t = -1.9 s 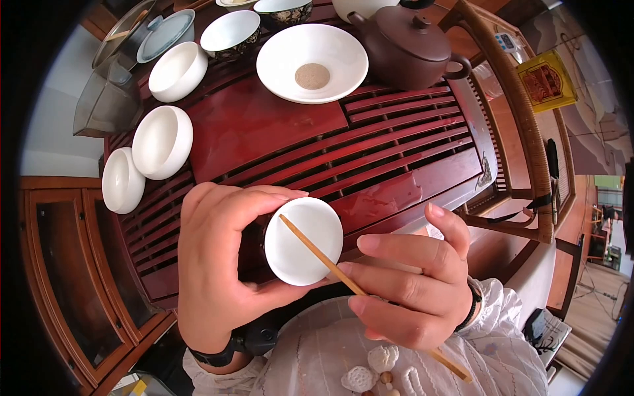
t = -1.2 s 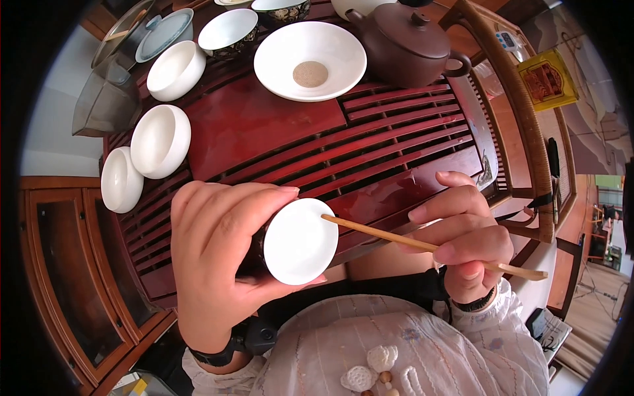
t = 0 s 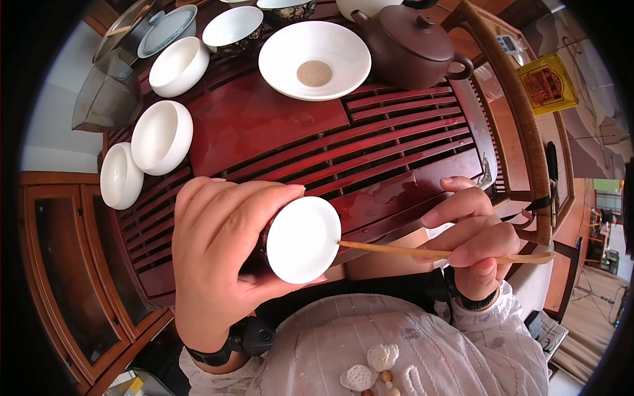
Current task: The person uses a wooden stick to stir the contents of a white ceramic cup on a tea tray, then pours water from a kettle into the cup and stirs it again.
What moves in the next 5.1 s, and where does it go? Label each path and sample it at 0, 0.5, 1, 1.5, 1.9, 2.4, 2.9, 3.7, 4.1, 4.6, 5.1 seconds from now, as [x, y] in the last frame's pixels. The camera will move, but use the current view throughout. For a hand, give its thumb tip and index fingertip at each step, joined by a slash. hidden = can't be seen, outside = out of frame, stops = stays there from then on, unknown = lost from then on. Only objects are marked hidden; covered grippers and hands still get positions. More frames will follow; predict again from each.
patterned teacup with white interior: [302, 241] [303, 242] [302, 243] [301, 245] [301, 245] [302, 245] [306, 247] [310, 249] stops
thin wooden tea stick: [444, 254] [442, 253] [443, 255] [441, 254] [439, 250] [436, 257] [433, 263] [442, 268] [438, 277] [420, 302] [424, 303]
left hand: [310, 270]/[280, 196] [311, 271]/[282, 195] [311, 270]/[284, 198] [314, 271]/[288, 196] [314, 272]/[288, 198] [318, 272]/[291, 200] [316, 268]/[291, 202] [312, 260]/[303, 202] [317, 266]/[297, 205] stops
right hand: [488, 275]/[453, 254] [487, 274]/[451, 255] [487, 272]/[453, 254] [485, 272]/[453, 252] [482, 271]/[448, 258] [479, 275]/[446, 261] [472, 290]/[440, 272] [482, 302]/[448, 276] [474, 307]/[443, 284] [431, 339]/[422, 305] [437, 342]/[426, 308]

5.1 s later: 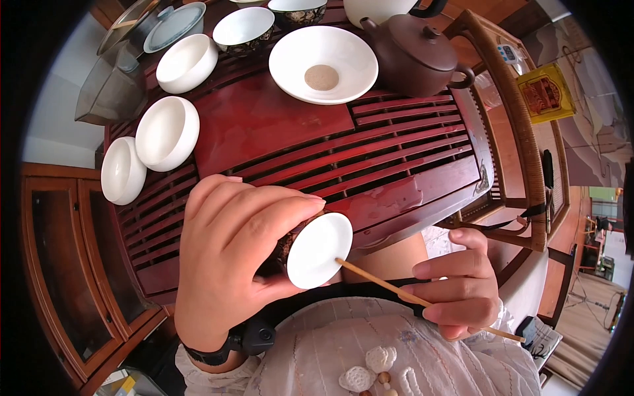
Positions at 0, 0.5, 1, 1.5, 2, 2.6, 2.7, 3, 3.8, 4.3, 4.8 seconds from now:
patterned teacup with white interior: [317, 250] [319, 251] [318, 250] [315, 249] [314, 247] [312, 250] [310, 248] [311, 249] [314, 253] [311, 250] [304, 252]
thin wooden tea stick: [424, 303] [392, 296] [424, 311] [428, 304] [421, 300] [435, 305] [436, 299] [405, 277] [419, 313] [392, 280] [385, 283]
right hand: [437, 341]/[426, 307] [388, 330]/[395, 302] [427, 350]/[429, 315] [435, 347]/[431, 310] [424, 340]/[422, 306] [453, 350]/[435, 316] [455, 345]/[437, 311] [394, 320]/[391, 283] [437, 343]/[415, 315] [398, 319]/[385, 282] [366, 308]/[378, 288]

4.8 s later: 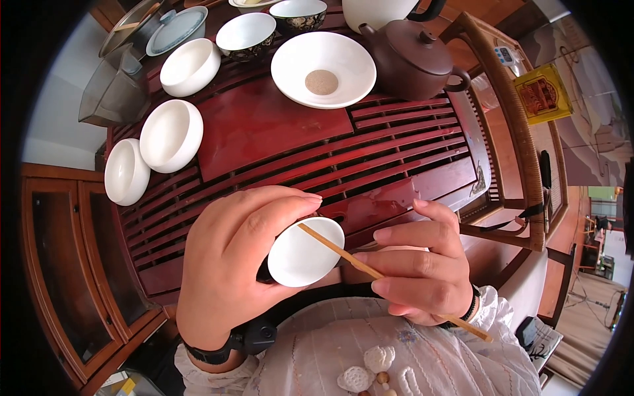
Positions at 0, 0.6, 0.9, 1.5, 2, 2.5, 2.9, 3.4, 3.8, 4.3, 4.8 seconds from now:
patterned teacup with white interior: [305, 251] [311, 249] [308, 242] [301, 235] [302, 235] [305, 240] stops
thin wooden tea stick: [384, 280] [425, 273] [439, 277] [440, 267] [399, 258] [388, 287] [382, 291] [392, 285] [383, 287] [403, 288] [420, 312]
left hand: [310, 262]/[309, 205] [306, 273]/[302, 203] [315, 276]/[292, 194] [320, 277]/[282, 190] [324, 271]/[290, 187] [322, 281]/[287, 196] [320, 277]/[289, 197] stops
right hand: [366, 306]/[378, 285] [437, 309]/[421, 280] [480, 310]/[445, 284] [479, 298]/[448, 274] [396, 288]/[388, 258] [378, 331]/[391, 294] [366, 327]/[381, 297] [374, 324]/[388, 294] [369, 329]/[383, 296] [398, 333]/[394, 292] [447, 353]/[419, 311]

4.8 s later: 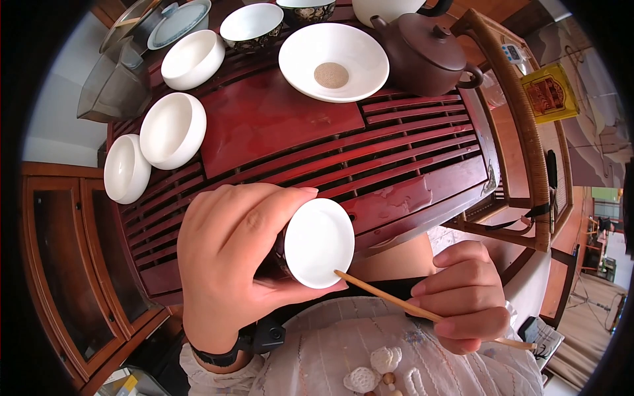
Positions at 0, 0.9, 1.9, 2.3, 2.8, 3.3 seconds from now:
patterned teacup with white interior: [317, 243] [325, 253] stops
thin wooden tea stick: [432, 317] [452, 275] [450, 267] [450, 243] [451, 257] [450, 275]
left hand: [324, 276]/[297, 199] [327, 278]/[315, 205] stops
right hand: [458, 358]/[431, 315] [501, 304]/[470, 274] [485, 313]/[454, 275] [499, 227]/[460, 230] [503, 249]/[465, 247] [495, 286]/[464, 267]

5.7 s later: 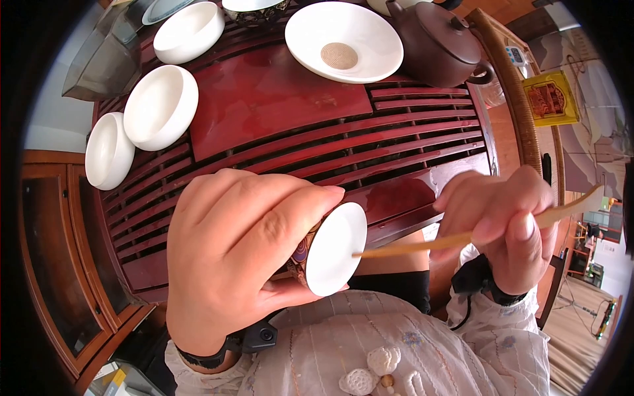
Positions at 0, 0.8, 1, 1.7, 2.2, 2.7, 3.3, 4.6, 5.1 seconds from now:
thin wooden tea stick: [474, 237] [461, 247] [466, 256] [471, 262] [468, 275] [473, 274] [436, 273] [469, 274] [463, 281]
right hand: [529, 222]/[488, 232] [511, 259]/[473, 243] [517, 279]/[478, 255] [516, 288]/[481, 266] [512, 292]/[479, 272] [516, 302]/[481, 276] [455, 316]/[435, 281] [491, 318]/[472, 279] [464, 331]/[456, 284]

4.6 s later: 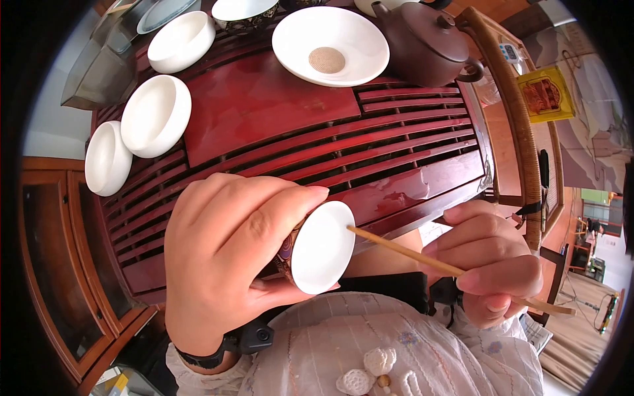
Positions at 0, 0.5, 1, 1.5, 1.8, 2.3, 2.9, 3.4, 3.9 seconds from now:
thin wooden tea stick: [458, 272] [451, 280] [447, 296] [445, 294] [466, 262] [460, 270] [448, 265] [461, 256] [454, 264]
right hand: [481, 316]/[462, 278] [454, 330]/[445, 282] [447, 352]/[446, 295] [457, 348]/[446, 296] [511, 294]/[470, 268] [508, 290]/[469, 269] [487, 294]/[451, 271] [512, 283]/[475, 255] [503, 284]/[468, 264]

